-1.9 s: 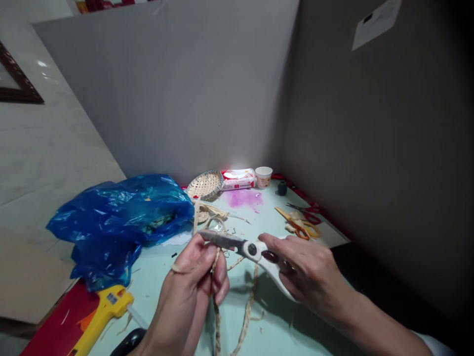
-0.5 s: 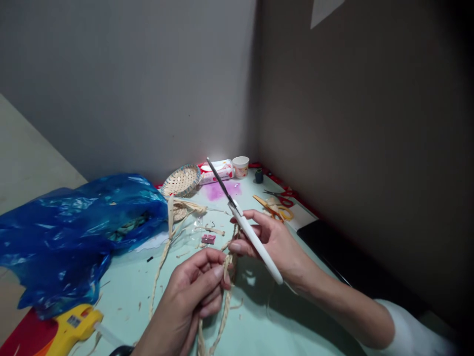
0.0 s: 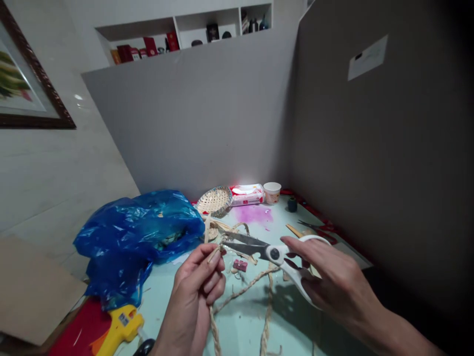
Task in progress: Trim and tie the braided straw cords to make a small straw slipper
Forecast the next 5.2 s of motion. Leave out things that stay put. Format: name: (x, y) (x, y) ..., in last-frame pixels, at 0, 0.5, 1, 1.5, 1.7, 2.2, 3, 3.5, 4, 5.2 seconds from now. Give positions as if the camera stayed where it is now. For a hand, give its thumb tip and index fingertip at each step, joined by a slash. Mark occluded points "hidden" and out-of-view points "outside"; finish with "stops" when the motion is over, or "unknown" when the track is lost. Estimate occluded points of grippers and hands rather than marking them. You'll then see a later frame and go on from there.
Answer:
white-handled scissors: (277, 254) (279, 261) (282, 258) (280, 259) (277, 262) (287, 234) (284, 244) (291, 240) (269, 264) (275, 258)
braided straw cord: (222, 302) (223, 301) (221, 305) (225, 302) (229, 305) (243, 290) (256, 276) (266, 281) (269, 294) (259, 301)
left hand: (222, 249)/(221, 251) (226, 252)/(225, 249) (221, 248)/(223, 250) (226, 251)/(228, 254) (238, 259)/(234, 260) (235, 254)/(236, 258) (250, 268)/(249, 269) (265, 283)/(262, 294) (270, 289)/(264, 293) (266, 289)/(262, 281)
right hand: (310, 264)/(284, 244) (306, 267)/(285, 242) (307, 263)/(288, 238) (304, 263)/(286, 241) (302, 263)/(283, 243) (304, 258)/(287, 237) (272, 276)/(271, 248) (274, 263)/(274, 242) (261, 303)/(265, 263) (277, 288)/(274, 259)

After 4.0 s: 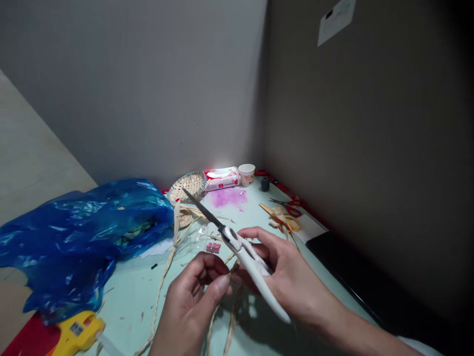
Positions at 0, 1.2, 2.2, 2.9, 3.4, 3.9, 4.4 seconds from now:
white-handled scissors: (234, 245) (240, 238) (235, 266) (235, 268) (233, 262) (253, 228) (270, 213)
braided straw cord: (233, 275) (219, 286) (200, 306) (203, 304) (199, 297) (200, 273) (244, 259)
left hand: (234, 271)/(229, 275) (227, 272)/(225, 264) (210, 262)/(198, 250) (204, 261)/(192, 253) (199, 252)/(190, 245) (204, 249)/(202, 249) (239, 270)/(234, 271)
right hand: (224, 286)/(231, 245) (240, 267)/(239, 240) (266, 271)/(236, 247) (269, 280)/(237, 254) (258, 271)/(234, 259) (235, 248)/(242, 237) (247, 240)/(257, 220)

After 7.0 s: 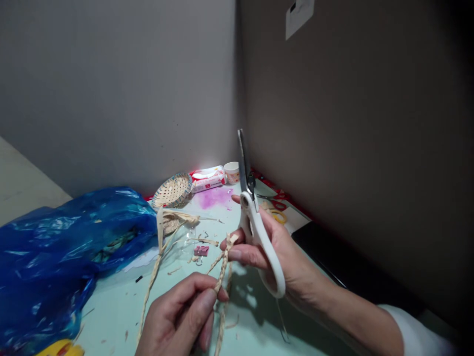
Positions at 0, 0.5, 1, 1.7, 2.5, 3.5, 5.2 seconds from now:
white-handled scissors: (252, 213) (253, 214) (252, 211) (250, 213) (221, 246) (220, 248) (220, 251)
braided straw cord: (222, 272) (220, 277) (210, 264) (225, 272) (177, 292) (170, 298) (154, 309)
right hand: (225, 259)/(235, 199) (225, 257)/(232, 201) (225, 254)/(228, 205) (225, 243)/(233, 211) (253, 250)/(224, 231) (241, 247)/(225, 230) (249, 249)/(224, 233)

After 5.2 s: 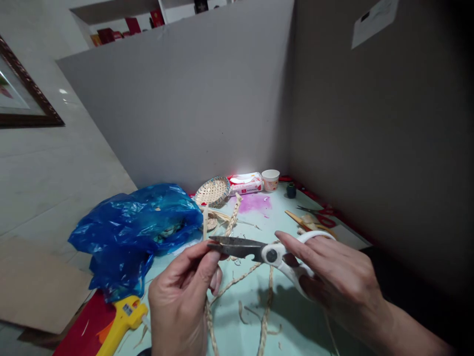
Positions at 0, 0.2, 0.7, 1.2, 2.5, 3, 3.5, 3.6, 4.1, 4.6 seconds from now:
white-handled scissors: (272, 254) (273, 255) (307, 217) (330, 219) (291, 243) (274, 261) (261, 267) (261, 265) (296, 224) (285, 237)
braided straw cord: (225, 288) (229, 287) (247, 278) (282, 265) (272, 294) (223, 288) (227, 288) (228, 287) (236, 285) (226, 293)
left hand: (222, 249)/(215, 242) (222, 252)/(213, 244) (233, 250)/(228, 249) unknown
right hand: (301, 259)/(279, 238) (304, 260)/(280, 237) (282, 236)/(283, 222) (290, 255)/(294, 226) (266, 288)/(274, 244) (267, 289)/(261, 267) (263, 303)/(254, 273) (265, 301)/(254, 271) (283, 235)/(286, 227) (299, 248)/(292, 237)

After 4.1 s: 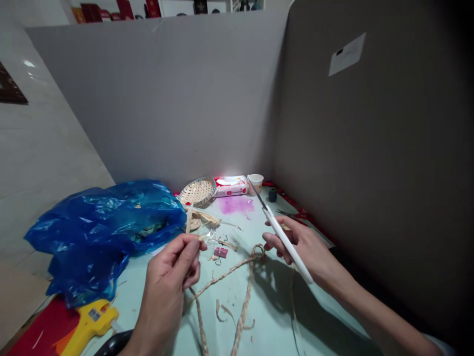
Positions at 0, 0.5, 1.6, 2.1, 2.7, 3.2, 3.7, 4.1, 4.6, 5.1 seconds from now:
white-handled scissors: (274, 224) (264, 237) (272, 237) stops
braided straw cord: (215, 281) (205, 289) (243, 280) (252, 289) (254, 283) (253, 286) (255, 284) (251, 289) (246, 275) (248, 268)
left hand: (203, 235)/(204, 249) (196, 232)/(195, 250) (233, 247)/(239, 266) (247, 248)/(250, 268) (251, 251)/(246, 271) (252, 254)/(242, 271) (254, 254)/(247, 273) (249, 260)/(248, 276) unknown
right hand: (262, 235)/(265, 228) (276, 248)/(270, 238) (253, 253)/(244, 240) (252, 259)/(253, 271) (252, 252)/(255, 264) (253, 261)/(247, 258) (260, 262)/(255, 266) (258, 266)/(258, 272) (251, 276)/(249, 270) (253, 269)/(255, 271)

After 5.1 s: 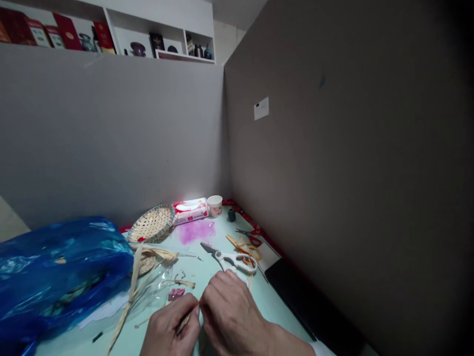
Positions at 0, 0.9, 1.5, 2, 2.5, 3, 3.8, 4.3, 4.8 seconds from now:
braided straw cord: (200, 311) (191, 303) outside outside outside outside outside outside outside
dark green thread spool: (231, 215) (230, 214) (160, 250) (132, 277) (122, 285) (121, 288) (134, 286) (138, 280) (137, 272)
left hand: (199, 303)/(200, 325) (169, 265)/(169, 287) (103, 231)/(107, 245) (114, 239)/(122, 258) (106, 242)/(119, 246) (100, 248)/(119, 253) (94, 260)/(104, 248) (121, 270)/(132, 256) (114, 269)/(113, 293)
right hand: (206, 310)/(207, 312) (222, 217)/(221, 211) (156, 266)/(156, 240) (124, 308)/(130, 258) (109, 327)/(118, 267) (110, 326)/(109, 274) (121, 320)/(141, 263) (126, 315)/(138, 259) (136, 295)/(140, 256)

